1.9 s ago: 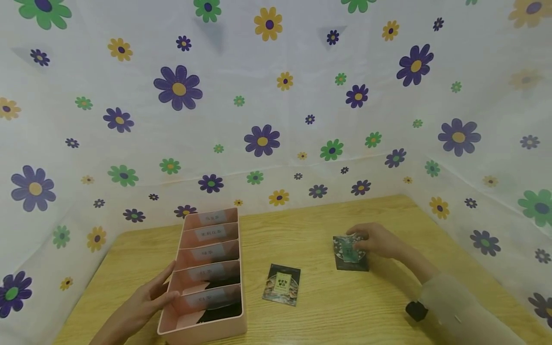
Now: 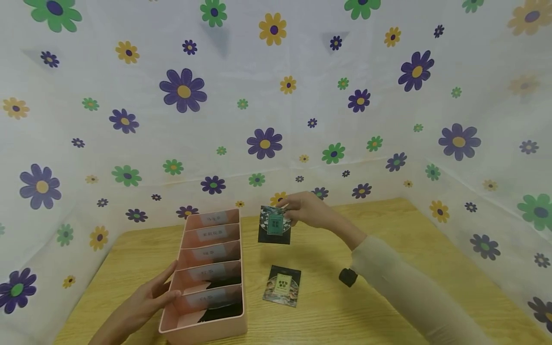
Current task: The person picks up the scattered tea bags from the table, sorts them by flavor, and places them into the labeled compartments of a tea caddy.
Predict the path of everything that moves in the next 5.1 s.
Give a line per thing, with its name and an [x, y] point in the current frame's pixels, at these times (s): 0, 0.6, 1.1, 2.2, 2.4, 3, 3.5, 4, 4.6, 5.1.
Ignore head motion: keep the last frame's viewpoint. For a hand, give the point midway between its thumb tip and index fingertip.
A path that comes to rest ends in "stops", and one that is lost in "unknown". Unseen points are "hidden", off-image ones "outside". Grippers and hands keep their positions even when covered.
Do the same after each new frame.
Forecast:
black tea bag with teal-green label: [275, 225] [252, 219] [229, 213] hidden hidden hidden hidden hidden hidden hidden
right hand: [282, 211] [259, 205] [240, 201] [235, 239] [236, 239] [239, 234] [265, 240] [282, 260] [284, 284] [281, 284]

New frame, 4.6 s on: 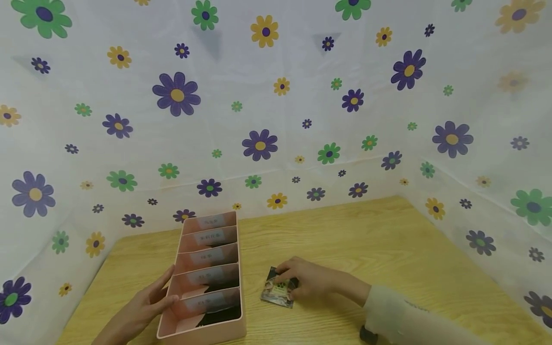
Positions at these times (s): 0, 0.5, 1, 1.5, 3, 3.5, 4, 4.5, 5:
black tea bag with pale yellow label: [279, 287] [276, 285] [277, 282] [281, 280] [301, 267] [305, 256] [301, 245] [283, 231] [263, 219]
right hand: [282, 285] [279, 285] [279, 281] [277, 264] [301, 252] [309, 241] [305, 230] [288, 217] [269, 204]

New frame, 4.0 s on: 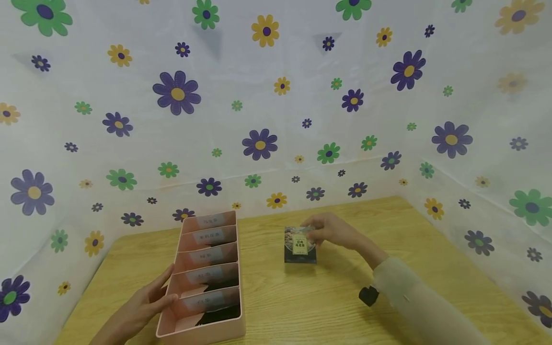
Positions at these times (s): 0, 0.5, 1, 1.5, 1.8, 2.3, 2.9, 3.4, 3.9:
black tea bag with pale yellow label: [300, 244] [282, 231] [262, 218] [231, 201] [221, 208] [219, 222] hidden hidden hidden
right hand: [304, 229] [288, 217] [269, 204] [245, 194] [235, 202] [231, 219] [232, 223] [232, 218] [242, 220]

